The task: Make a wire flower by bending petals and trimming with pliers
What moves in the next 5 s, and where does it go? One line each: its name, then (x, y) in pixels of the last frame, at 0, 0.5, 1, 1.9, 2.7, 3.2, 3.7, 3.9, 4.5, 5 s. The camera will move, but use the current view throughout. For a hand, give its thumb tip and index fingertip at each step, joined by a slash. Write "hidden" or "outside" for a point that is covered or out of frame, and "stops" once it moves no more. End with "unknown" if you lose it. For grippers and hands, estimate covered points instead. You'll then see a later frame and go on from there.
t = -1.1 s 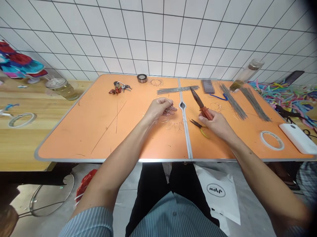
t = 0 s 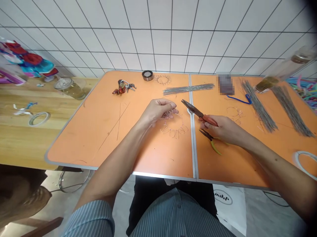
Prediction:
looped wire flower frame: (173, 123) (168, 126) (167, 128) (168, 130) (168, 131) (168, 130) (169, 128) stops
red-handled long-nose pliers: (202, 116) (206, 121) (210, 123) (210, 122) (209, 123) (209, 125) (208, 125) (208, 125) (208, 127) (213, 125)
left hand: (178, 104)/(175, 107) (174, 105)/(174, 109) (175, 108)/(175, 111) (176, 109)/(175, 113) (176, 111)/(175, 115) (176, 112)/(175, 115) (177, 111)/(176, 115) (178, 111)/(177, 115) (180, 113)/(178, 117) (177, 107)/(176, 110)
right hand: (204, 124)/(203, 128) (212, 124)/(209, 126) (213, 126)/(211, 126) (220, 125)/(213, 121) (217, 126)/(214, 124) (212, 128)/(212, 127) (214, 128)/(212, 132) (216, 131)/(219, 137) (207, 135)/(213, 142) (222, 129)/(213, 130)

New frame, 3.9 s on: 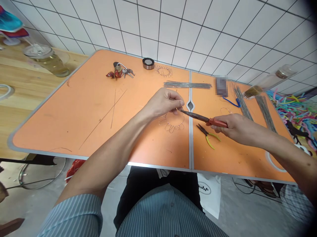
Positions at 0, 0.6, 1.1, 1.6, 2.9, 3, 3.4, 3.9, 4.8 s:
looped wire flower frame: (172, 119) (173, 119) (174, 119) (176, 121) (175, 121) (175, 121) (176, 119) (177, 118) (183, 112)
red-handled long-nose pliers: (208, 120) (209, 122) (212, 121) (218, 117) (213, 117) (213, 117) (212, 118) (212, 117) (214, 114)
left hand: (184, 104)/(183, 108) (186, 106)/(184, 109) (184, 99)/(182, 103) (186, 100)/(183, 103) (185, 101)/(182, 105) (184, 101)/(182, 105) (185, 102)/(183, 105) (186, 101)/(184, 106) (187, 93)/(179, 97)
right hand: (214, 127)/(216, 132) (209, 130)/(212, 136) (221, 125)/(212, 126) (231, 121)/(220, 107) (223, 119)/(217, 109) (220, 120)/(216, 110) (217, 120)/(213, 115) unknown

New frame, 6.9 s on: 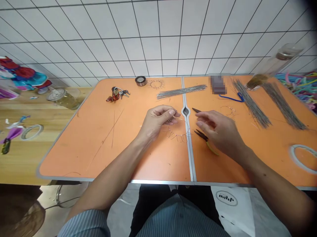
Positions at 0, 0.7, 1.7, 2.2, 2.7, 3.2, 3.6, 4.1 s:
looped wire flower frame: (175, 128) (176, 132) (174, 132) (176, 135) (176, 135) (176, 134) (177, 133) (181, 134)
red-handled long-nose pliers: (199, 112) (212, 118) stops
left hand: (176, 109)/(175, 113) (178, 113)/(177, 118) (179, 114)/(175, 118) (181, 112)/(178, 120) (182, 112)/(179, 118) (184, 115)/(178, 120) stops
right hand: (199, 121)/(196, 116) (186, 119)/(185, 122) (182, 123)/(182, 127) (183, 122)/(181, 124) stops

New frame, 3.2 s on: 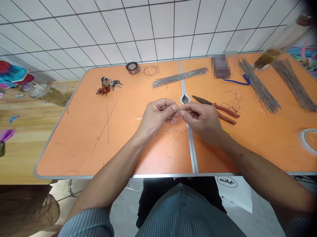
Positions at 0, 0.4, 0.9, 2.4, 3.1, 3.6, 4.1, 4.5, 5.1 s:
looped wire flower frame: (175, 126) (176, 125) (180, 125) (178, 122) (170, 113) (167, 110) (163, 110) stops
red-handled long-nose pliers: (215, 105) (215, 105) (215, 105) (215, 105) (212, 107) (200, 107) (187, 108) stops
left hand: (183, 104)/(177, 110) (182, 103)/(175, 108) (182, 105)/(177, 108) (177, 103)/(173, 105) (165, 95)/(160, 99) (162, 92)/(156, 95) (153, 85)/(149, 90) (153, 84)/(150, 89) (154, 84)/(152, 89)
right hand: (183, 113)/(179, 116) (183, 111)/(179, 114) (183, 113)/(178, 115) (182, 110)/(180, 114) (212, 113)/(214, 108) unknown

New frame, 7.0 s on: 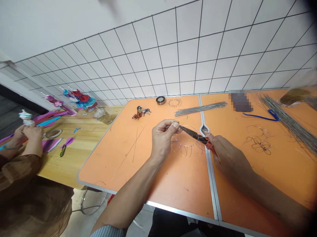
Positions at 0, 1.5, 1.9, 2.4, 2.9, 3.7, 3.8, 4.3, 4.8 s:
looped wire flower frame: (186, 142) (186, 140) (186, 140) (186, 141) (186, 143) (185, 141) (185, 142) (191, 147) (190, 149)
red-handled long-nose pliers: (206, 141) (205, 140) (206, 140) (205, 141) (205, 141) (230, 135) (231, 134) (233, 140) (233, 140)
left hand: (180, 122)/(177, 125) (178, 122)/(177, 124) (178, 121)/(176, 124) (178, 122)/(177, 125) (178, 122)/(176, 126) (181, 121)/(179, 126) (183, 123)/(181, 127) (191, 128)/(190, 133) (192, 130)/(190, 134)
right hand: (213, 144)/(205, 135) (212, 143)/(206, 133) (212, 143)/(206, 134) (213, 144)/(205, 134) (212, 145)/(205, 136) (228, 138)/(234, 138) (230, 138)/(235, 137) (199, 136)/(194, 134) (200, 137)/(198, 141)

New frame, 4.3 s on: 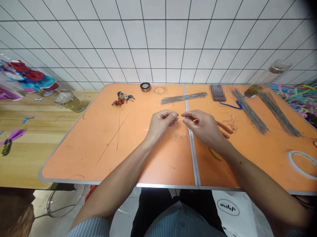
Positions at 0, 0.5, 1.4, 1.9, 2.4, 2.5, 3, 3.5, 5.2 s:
left hand: (180, 112)/(177, 117) (180, 113)/(178, 118) (181, 115)/(178, 120) (181, 115)/(179, 120) (182, 113)/(181, 118) (184, 114)/(182, 119) (185, 117)/(183, 121) (184, 116)/(181, 118) (184, 117)/(183, 120)
right hand: (186, 119)/(182, 118) (187, 120)/(185, 124) (189, 120)/(186, 124) (186, 122)/(185, 125) (187, 122)/(187, 124) (188, 122)/(187, 124) (185, 124)/(185, 126) (188, 119)/(187, 119) unknown

